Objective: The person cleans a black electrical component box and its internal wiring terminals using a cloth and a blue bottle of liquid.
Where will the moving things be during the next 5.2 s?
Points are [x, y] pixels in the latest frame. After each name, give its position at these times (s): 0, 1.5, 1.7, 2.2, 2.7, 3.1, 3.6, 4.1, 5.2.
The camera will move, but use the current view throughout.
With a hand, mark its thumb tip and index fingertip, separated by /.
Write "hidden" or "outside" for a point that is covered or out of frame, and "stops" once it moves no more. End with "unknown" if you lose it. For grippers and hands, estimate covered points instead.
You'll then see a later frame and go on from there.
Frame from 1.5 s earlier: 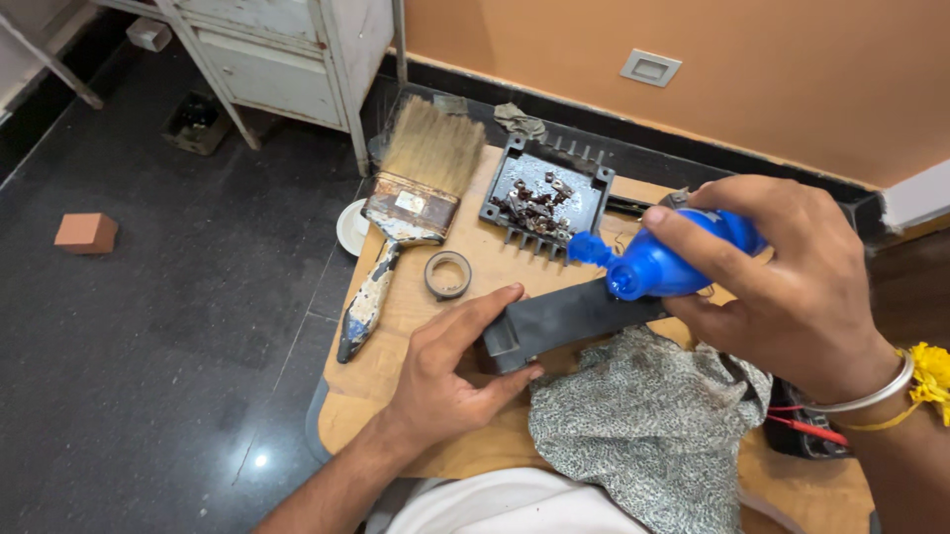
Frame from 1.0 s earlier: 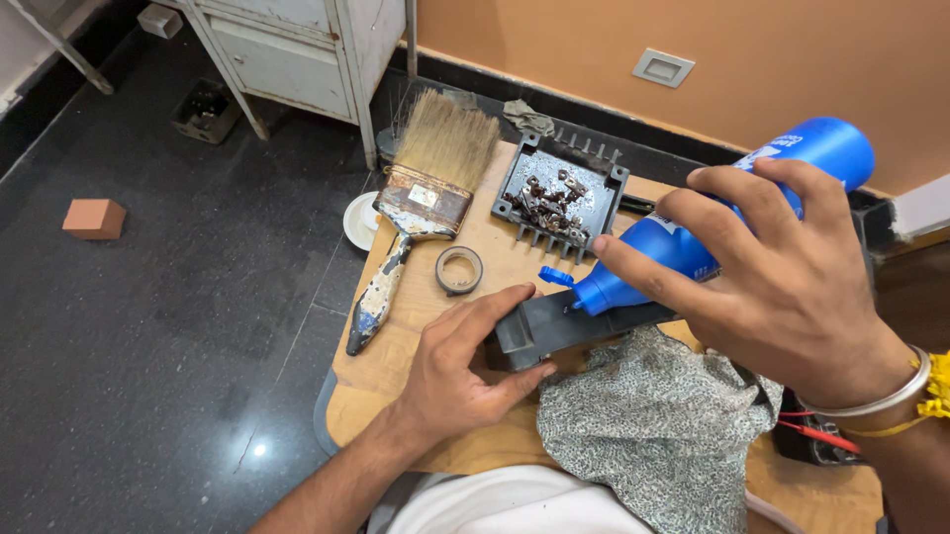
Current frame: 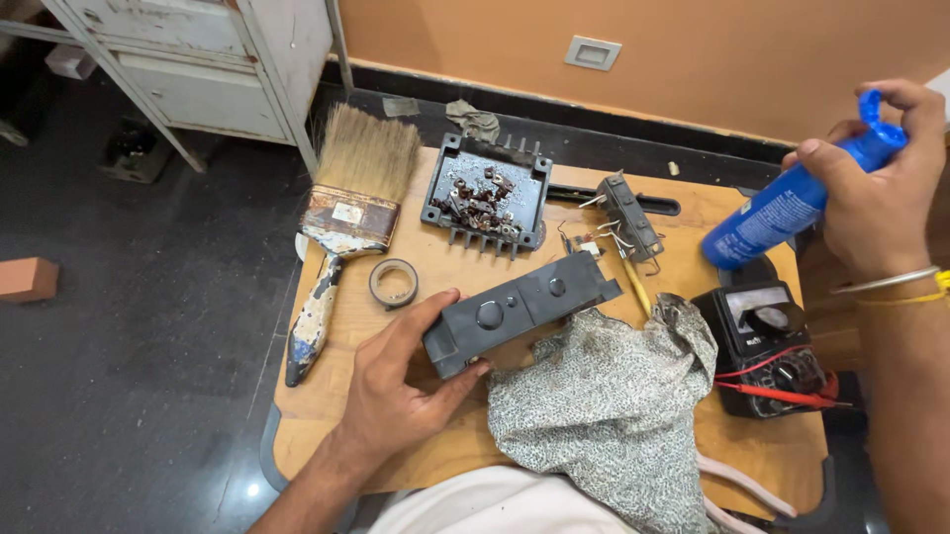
blue plastic bottle: [794, 200] [821, 192] [819, 181] [809, 180] stops
grey patterned cloth: [609, 408] [609, 408] [609, 408] [609, 408] [615, 418] [624, 419] [600, 424] [607, 430] [602, 425]
left hand: [485, 369]/[452, 293] [488, 371]/[454, 294] [491, 369]/[458, 293] [490, 366]/[451, 287] [500, 369]/[462, 287] [516, 375]/[474, 286] stops
right hand: [812, 149]/[870, 96] [805, 195]/[924, 131] [783, 205]/[853, 158] [788, 238]/[892, 191] [679, 343]/[717, 331] [791, 334]/[763, 330] [683, 337]/[706, 331] [701, 386]/[725, 327] [705, 370]/[698, 316]

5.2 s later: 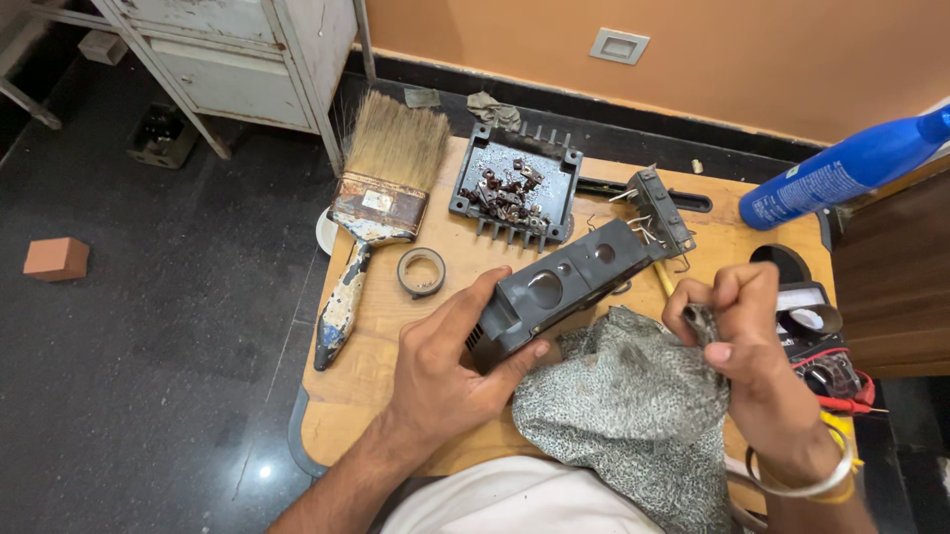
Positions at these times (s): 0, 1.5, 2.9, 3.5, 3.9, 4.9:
black electrical component box: [561, 286] [564, 289] [540, 296] [549, 297] [570, 293] [573, 277]
grey patterned cloth: [631, 403] [616, 380] [601, 422] [608, 402] [634, 390] [608, 448]
left hand: [543, 350]/[505, 271] [546, 353]/[511, 275] [546, 355]/[506, 273] [544, 359]/[508, 277] [551, 361]/[510, 279] [552, 363]/[514, 293]
right hand: [730, 356]/[724, 305] [657, 248]/[671, 228] [575, 312]/[561, 288] [617, 281]/[593, 268] [652, 230]/[632, 221] [586, 360]/[545, 337]

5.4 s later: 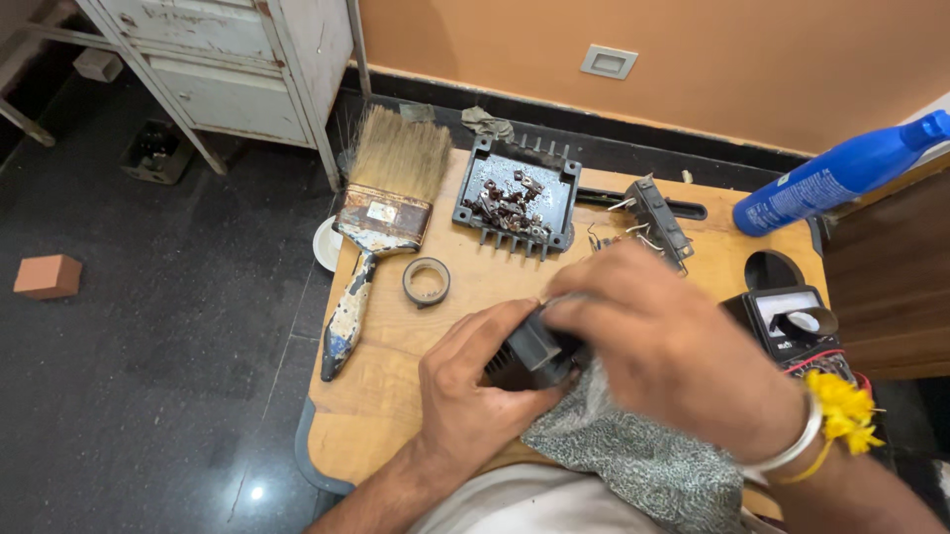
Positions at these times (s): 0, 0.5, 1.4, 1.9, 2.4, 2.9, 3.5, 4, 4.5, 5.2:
black electrical component box: [534, 347] [538, 341] [593, 291] [599, 297] [618, 281] [652, 276] [644, 274] [647, 279] [622, 325] [610, 326]
grey patterned cloth: [631, 452] [643, 443] [616, 439] [605, 441] [626, 456] [696, 410] [688, 423] [688, 428] [687, 430] [675, 416]
left hand: [568, 373]/[534, 305] [570, 374]/[535, 305] [567, 374]/[536, 301] [582, 367]/[551, 294] [623, 347]/[589, 255] [652, 346]/[619, 229] [652, 342]/[624, 224] [650, 345]/[628, 227] [609, 377]/[608, 264] [549, 403]/[558, 309]
right hand: [602, 346]/[563, 318] [598, 327]/[566, 317] [635, 349]/[608, 324] [648, 366]/[611, 346] [686, 406]/[647, 360] [768, 236]/[738, 220] [778, 273]/[757, 260] [745, 322]/[702, 308] [710, 293]/[671, 278] [727, 279]/[700, 251]

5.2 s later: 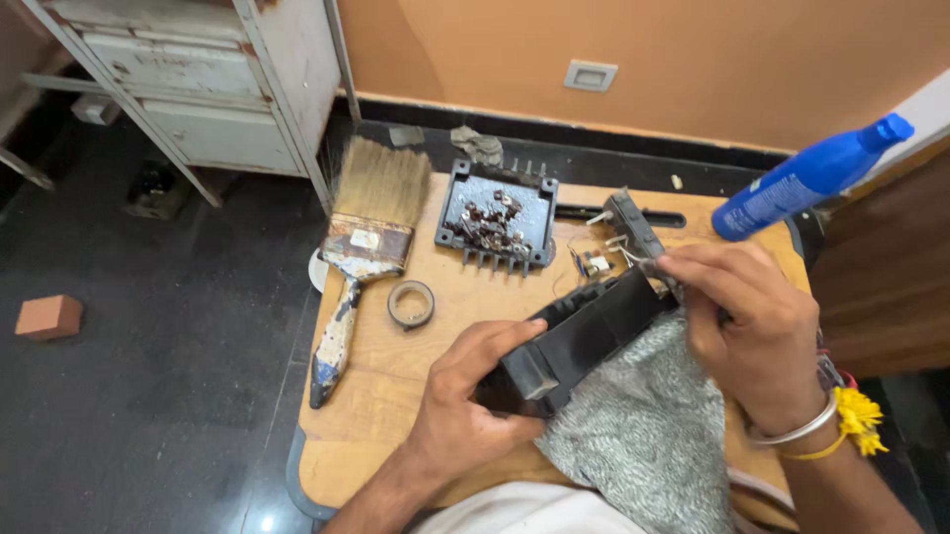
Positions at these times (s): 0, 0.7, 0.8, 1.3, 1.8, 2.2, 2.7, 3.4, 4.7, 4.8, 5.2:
black electrical component box: [582, 338] [556, 345] [556, 334] [540, 326] [545, 327] [560, 303] [535, 331] [550, 328] [539, 343] [536, 345] [517, 367]
grey patterned cloth: [646, 423] [607, 445] [628, 428] [592, 464] [583, 458] [644, 383] [612, 477] [646, 413] [636, 422] [633, 422] [619, 430]
left hand: [529, 417]/[530, 325] [529, 409]/[517, 337] [524, 407]/[515, 329] [522, 400]/[504, 325] [520, 401]/[504, 328] [526, 395]/[503, 332] [517, 402]/[503, 326] [515, 406]/[500, 330] [524, 411]/[506, 337] [522, 410]/[503, 338] [524, 414]/[494, 345]
right hand: [687, 286]/[656, 262] [626, 347]/[579, 322] [676, 314]/[634, 281] [559, 383]/[521, 330] [604, 334]/[565, 307] [490, 495]/[494, 341] [523, 410]/[540, 263] [641, 335]/[634, 247] [526, 229]/[524, 177] [518, 237]/[521, 178] [497, 272]/[485, 202]

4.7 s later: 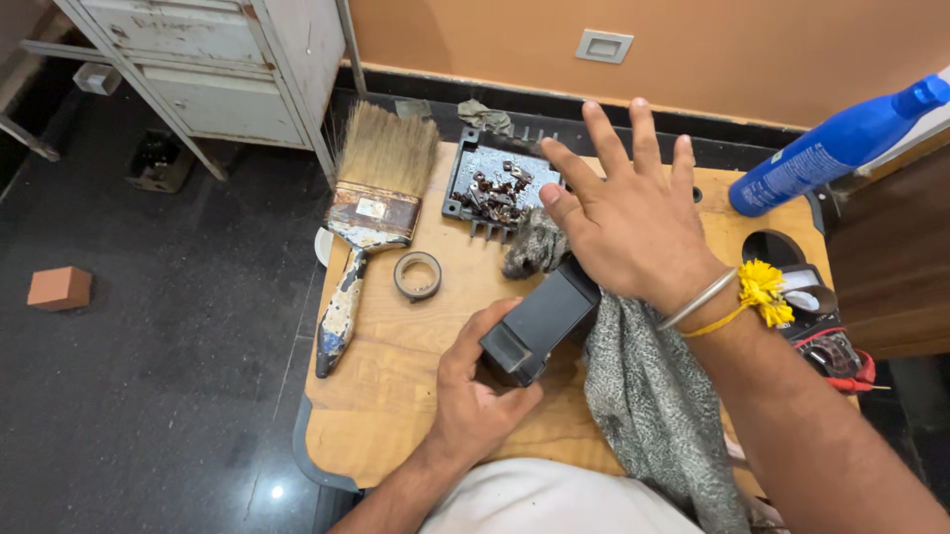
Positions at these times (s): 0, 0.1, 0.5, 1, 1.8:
black electrical component box: [552, 313] [549, 315] [529, 337] [603, 282] [559, 343]
grey patterned cloth: [650, 393] [647, 394] [634, 400] [639, 351] [696, 327]
left hand: [534, 381]/[519, 306] [533, 380]/[515, 307] [535, 384]/[506, 314] [502, 362]/[486, 304] [508, 364]/[480, 318]
right hand: [545, 194]/[544, 140] [537, 202]/[541, 141] [514, 237]/[504, 163] [417, 370]/[411, 267] [780, 211]/[733, 238]

